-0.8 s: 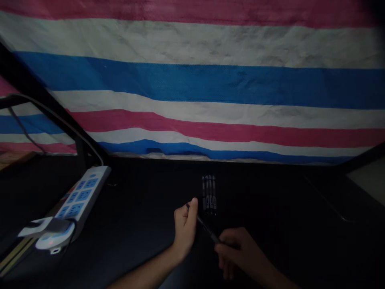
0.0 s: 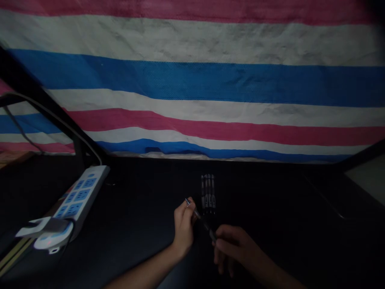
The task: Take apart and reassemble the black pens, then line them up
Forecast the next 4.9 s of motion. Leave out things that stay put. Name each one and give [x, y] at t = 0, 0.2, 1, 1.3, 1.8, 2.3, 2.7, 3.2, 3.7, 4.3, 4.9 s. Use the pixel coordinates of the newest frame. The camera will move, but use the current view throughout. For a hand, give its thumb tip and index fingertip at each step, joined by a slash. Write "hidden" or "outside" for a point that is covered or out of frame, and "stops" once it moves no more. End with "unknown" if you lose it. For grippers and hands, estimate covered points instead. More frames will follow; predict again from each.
black pen with clear barrel: [200, 218] [200, 219] [200, 219] [199, 218] [191, 210] [190, 208] [201, 216] [201, 217] [200, 216] [199, 215] [201, 218]
small dark pen tip section: [214, 238] [216, 242] [215, 242] [215, 242] [219, 242] [219, 241] [219, 236] [218, 234] [217, 231] [216, 232] [217, 236]
left hand: [194, 200]/[193, 216] [193, 201]/[193, 216] [193, 201]/[192, 216] [192, 199]/[191, 213] [183, 195]/[183, 207] [182, 193]/[182, 205] [193, 200]/[191, 215] [192, 201]/[192, 216] [191, 200]/[191, 214] [190, 200]/[190, 214] [191, 204]/[192, 220]
right hand: [214, 239]/[212, 246] [216, 232]/[213, 252] [216, 236]/[214, 249] [217, 245]/[217, 249] [223, 254]/[225, 246] [223, 254]/[226, 244] [219, 243]/[226, 236] [215, 238]/[225, 237] [215, 236]/[222, 240] [214, 237]/[218, 240] [216, 236]/[219, 256]

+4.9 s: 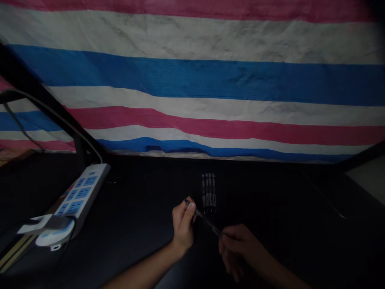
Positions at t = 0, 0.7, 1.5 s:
black pen with clear barrel: [202, 216] [206, 205] [202, 201]
small dark pen tip section: [218, 233] [219, 221] [206, 218]
left hand: [192, 201]/[193, 217] [209, 203]/[207, 185] [204, 193]/[198, 178]
right hand: [217, 233]/[220, 253] [220, 224]/[216, 230] [221, 218]/[218, 225]

